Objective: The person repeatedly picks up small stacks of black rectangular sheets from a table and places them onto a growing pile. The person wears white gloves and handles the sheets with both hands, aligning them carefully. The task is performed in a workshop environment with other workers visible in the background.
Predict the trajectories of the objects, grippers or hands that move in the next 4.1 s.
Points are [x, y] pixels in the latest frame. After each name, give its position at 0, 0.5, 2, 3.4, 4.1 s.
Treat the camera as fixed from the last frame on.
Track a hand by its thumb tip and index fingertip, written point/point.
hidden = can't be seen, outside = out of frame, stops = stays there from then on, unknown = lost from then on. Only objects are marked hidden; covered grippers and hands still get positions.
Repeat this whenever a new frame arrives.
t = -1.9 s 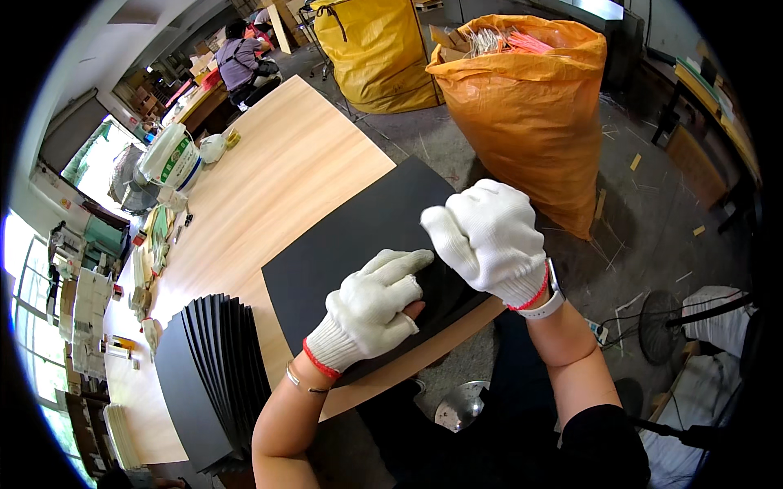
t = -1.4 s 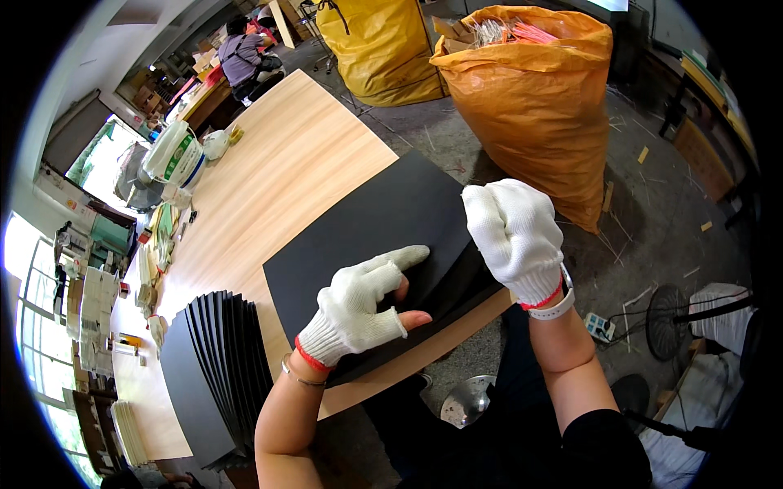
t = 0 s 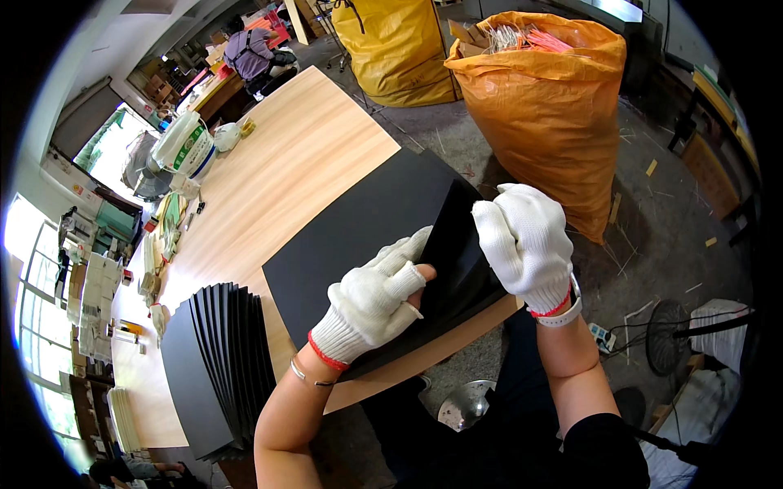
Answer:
left hand: [414, 292]/[430, 269] [435, 313]/[418, 277] [438, 317]/[423, 272] [425, 298]/[428, 270] [418, 298]/[446, 256]

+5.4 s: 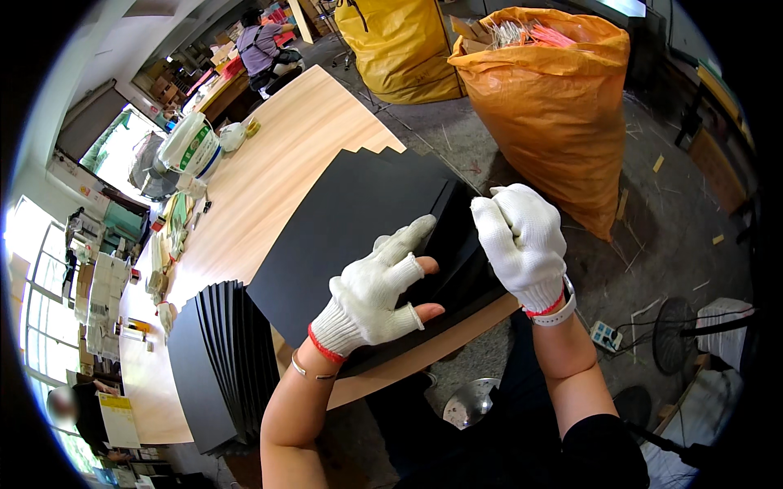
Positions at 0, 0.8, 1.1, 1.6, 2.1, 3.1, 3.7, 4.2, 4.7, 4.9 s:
batch of black rectangular sheets: [363, 242] [363, 242] [362, 242] [364, 243] [361, 243] [362, 243] [361, 243] [382, 211] [301, 298] [202, 355]
left hand: [437, 313]/[428, 267] [434, 306]/[443, 263] [423, 294]/[453, 260] [436, 303]/[433, 271] [425, 295]/[445, 255] [432, 304]/[447, 262] [446, 306]/[405, 206] [291, 305]/[232, 292] [275, 412]/[267, 389] [212, 453]/[202, 430]
right hand: [475, 219]/[470, 205] [472, 219]/[469, 201] [469, 215]/[477, 219] [476, 211]/[473, 200] [473, 209]/[480, 218] [485, 213]/[483, 207] [412, 158]/[413, 173] [468, 146]/[450, 130] [436, 140]/[435, 150] [434, 148]/[434, 156]

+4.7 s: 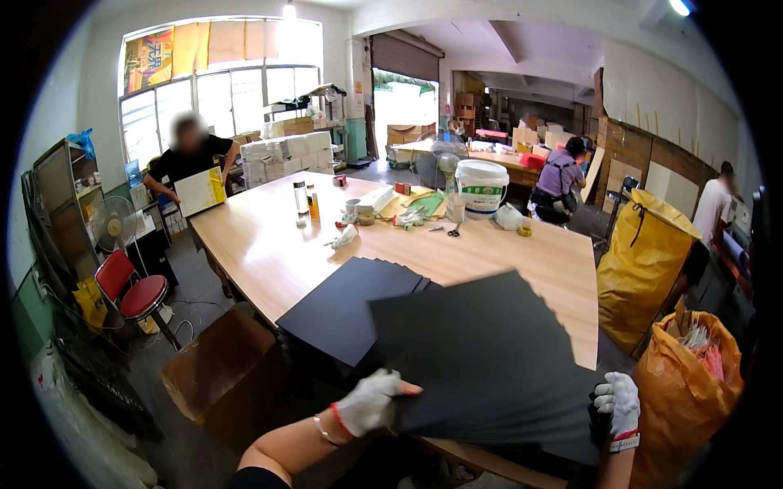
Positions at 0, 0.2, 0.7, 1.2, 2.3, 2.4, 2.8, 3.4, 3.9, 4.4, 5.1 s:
batch of black rectangular sheets: [475, 361] [391, 303] [365, 305] [372, 308] stops
batch of black rectangular sheets: hidden [535, 397] [535, 397] [535, 397] [546, 395] [545, 396] [545, 394] [545, 393] [545, 388] stops
left hand: [411, 386]/[418, 372] [338, 345]/[350, 330] [321, 323]/[330, 321] [370, 406]/[357, 370] [541, 436]/[541, 421] [540, 440]/[540, 421] [542, 428]/[567, 420] [539, 428]/[571, 422] [540, 439]/[555, 419] [543, 424]/[574, 420] [546, 426]/[568, 425]
right hand: [618, 371]/[610, 375] [613, 374]/[607, 377] [612, 371]/[607, 375] [640, 399]/[633, 393] [599, 419]/[609, 408] [599, 419]/[611, 407] [596, 417]/[608, 405] [596, 420]/[605, 408] [602, 417]/[612, 409] [600, 419]/[608, 408] [599, 425]/[608, 414]

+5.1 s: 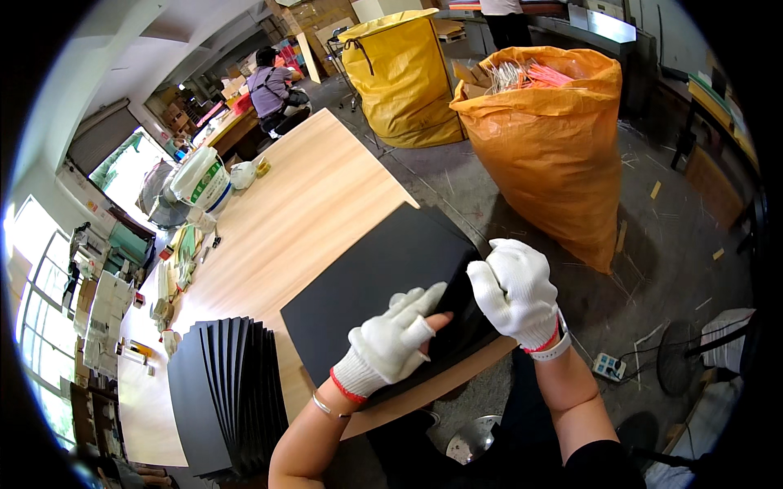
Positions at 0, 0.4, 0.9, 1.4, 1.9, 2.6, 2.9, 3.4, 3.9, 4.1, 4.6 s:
left hand: [424, 334]/[444, 311] [437, 347]/[435, 315] [421, 337]/[444, 308] [430, 345]/[444, 306] [433, 347]/[433, 316] [434, 348]/[438, 315] [426, 344]/[445, 305] [438, 350]/[431, 317] [423, 341]/[447, 306] [433, 350]/[440, 314] [421, 341]/[452, 311]
right hand: [479, 279]/[472, 265] [481, 274]/[474, 258] [465, 277]/[463, 263] [468, 278]/[464, 266] [471, 278]/[469, 262] [467, 273]/[466, 263] [469, 275]/[470, 269] [469, 272]/[469, 266] [466, 274]/[467, 267] [467, 274]/[466, 263] [468, 270]/[482, 281]

